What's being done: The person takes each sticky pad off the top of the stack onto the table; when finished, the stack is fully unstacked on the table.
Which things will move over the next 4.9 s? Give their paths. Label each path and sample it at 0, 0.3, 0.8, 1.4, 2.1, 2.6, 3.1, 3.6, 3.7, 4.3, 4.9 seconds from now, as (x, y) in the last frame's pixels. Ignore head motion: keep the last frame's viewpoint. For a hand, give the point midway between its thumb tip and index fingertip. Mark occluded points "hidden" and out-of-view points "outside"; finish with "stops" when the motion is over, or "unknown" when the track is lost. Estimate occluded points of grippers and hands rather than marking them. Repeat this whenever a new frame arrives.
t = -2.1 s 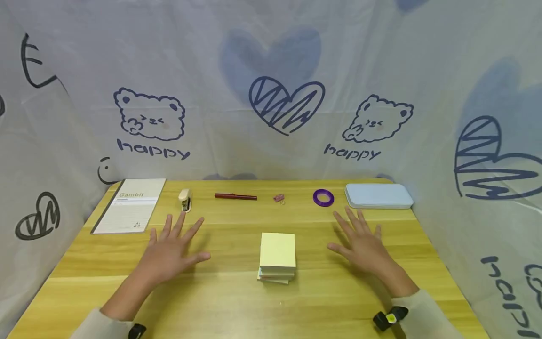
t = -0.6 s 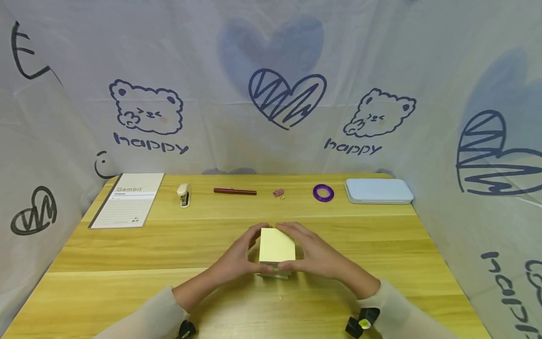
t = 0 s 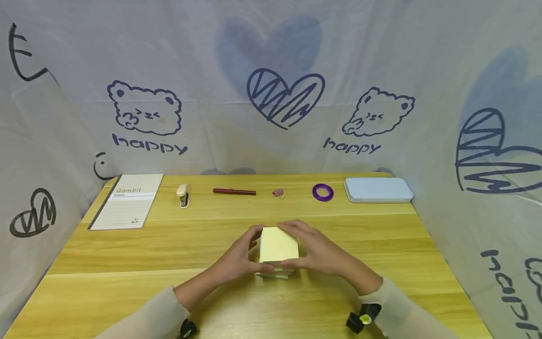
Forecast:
yellow sticky pad: (280, 244) (292, 239) (316, 220) (316, 222) stops
yellow sticky pad: hidden (275, 246) (275, 246) (275, 246) (275, 246) (275, 246) (275, 246) (277, 246) (278, 245) (293, 240) (341, 225)
right hand: (277, 240) (288, 234) (311, 216) unknown

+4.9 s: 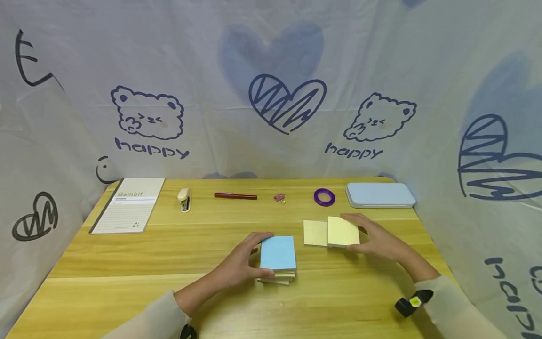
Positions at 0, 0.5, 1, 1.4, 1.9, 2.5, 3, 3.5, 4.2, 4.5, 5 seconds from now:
blue sticky pad: (278, 252) (278, 252) (278, 252) (278, 252) (278, 252) (277, 253) (277, 253) (308, 246) (367, 237) (381, 237) (381, 238)
right hand: (337, 227) (344, 229) (343, 230) (328, 229) (293, 241) (278, 248) (279, 248) (306, 241) (362, 233) (373, 233) (373, 235)

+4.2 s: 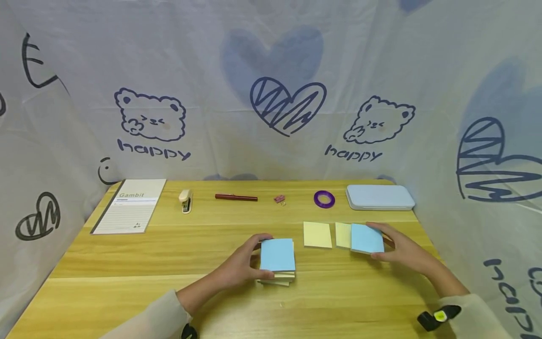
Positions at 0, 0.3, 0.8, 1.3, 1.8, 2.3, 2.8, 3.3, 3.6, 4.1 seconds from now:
blue sticky pad: (367, 238) (380, 238) stops
blue sticky pad: (277, 254) (277, 254) (277, 254) (277, 254) (277, 254) (277, 254) (278, 255) (301, 256) (323, 258) (322, 274)
right hand: (361, 234) (372, 234) (373, 236) (366, 234) (319, 238) (280, 250) (278, 251) (299, 252) (318, 254) (317, 266)

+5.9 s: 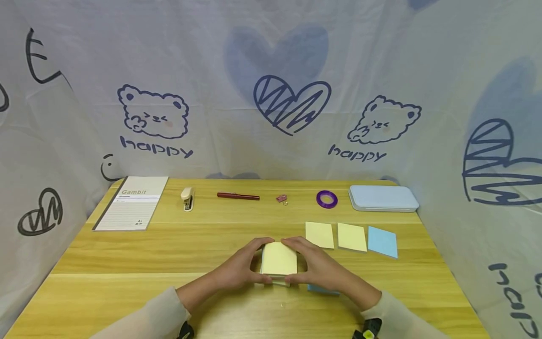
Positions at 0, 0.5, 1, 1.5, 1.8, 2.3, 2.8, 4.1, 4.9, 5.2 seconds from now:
yellow sticky pad: (279, 258) (307, 259) (352, 270) (363, 279) (358, 275) stops
yellow sticky pad: hidden (278, 260) (278, 260) (278, 260) (278, 260) (278, 260) (278, 260) (299, 258) (378, 274) (395, 279)
right hand: (280, 254) (304, 255) (344, 263) (353, 272) (352, 272) (326, 257) (285, 252) (297, 253) (366, 266) (382, 272)

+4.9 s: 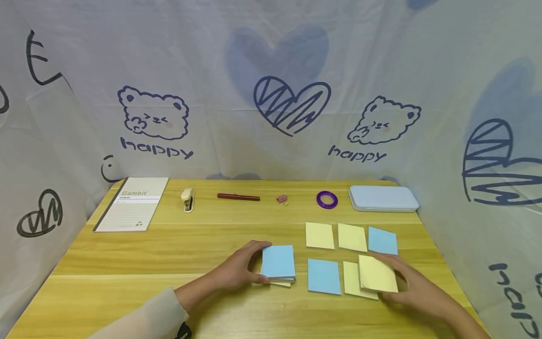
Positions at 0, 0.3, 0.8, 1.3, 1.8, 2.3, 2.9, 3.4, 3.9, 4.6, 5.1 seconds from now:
yellow sticky pad: (378, 274) (395, 279) stops
blue sticky pad: (278, 261) (278, 261) (278, 261) (278, 261) (278, 261) (277, 261) (283, 260) (313, 281) (325, 310) (324, 315) (324, 315)
right hand: (367, 266) (382, 272) (384, 277) (355, 261) (309, 252) (280, 254) (282, 256) (310, 275) (321, 303) (320, 298) (295, 259)

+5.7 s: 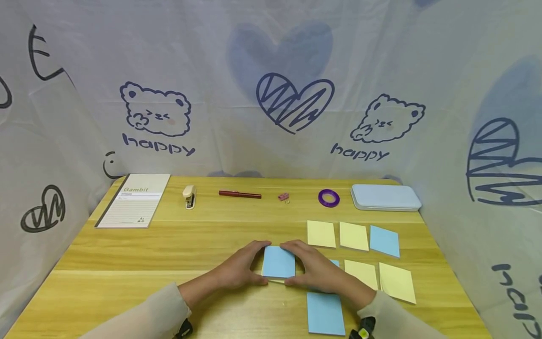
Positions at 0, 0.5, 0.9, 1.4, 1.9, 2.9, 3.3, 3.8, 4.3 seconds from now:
blue sticky pad: (279, 262) (286, 261) (316, 272) (361, 301) (365, 316) (360, 316) stops
pink sticky pad: hidden (278, 264) (278, 264) (278, 264) (278, 264) (278, 264) (280, 264) (284, 262) (290, 228)
right hand: (279, 257) (287, 257) (315, 267) (353, 293) (359, 305) (303, 257) (282, 257) (283, 255) (290, 225)

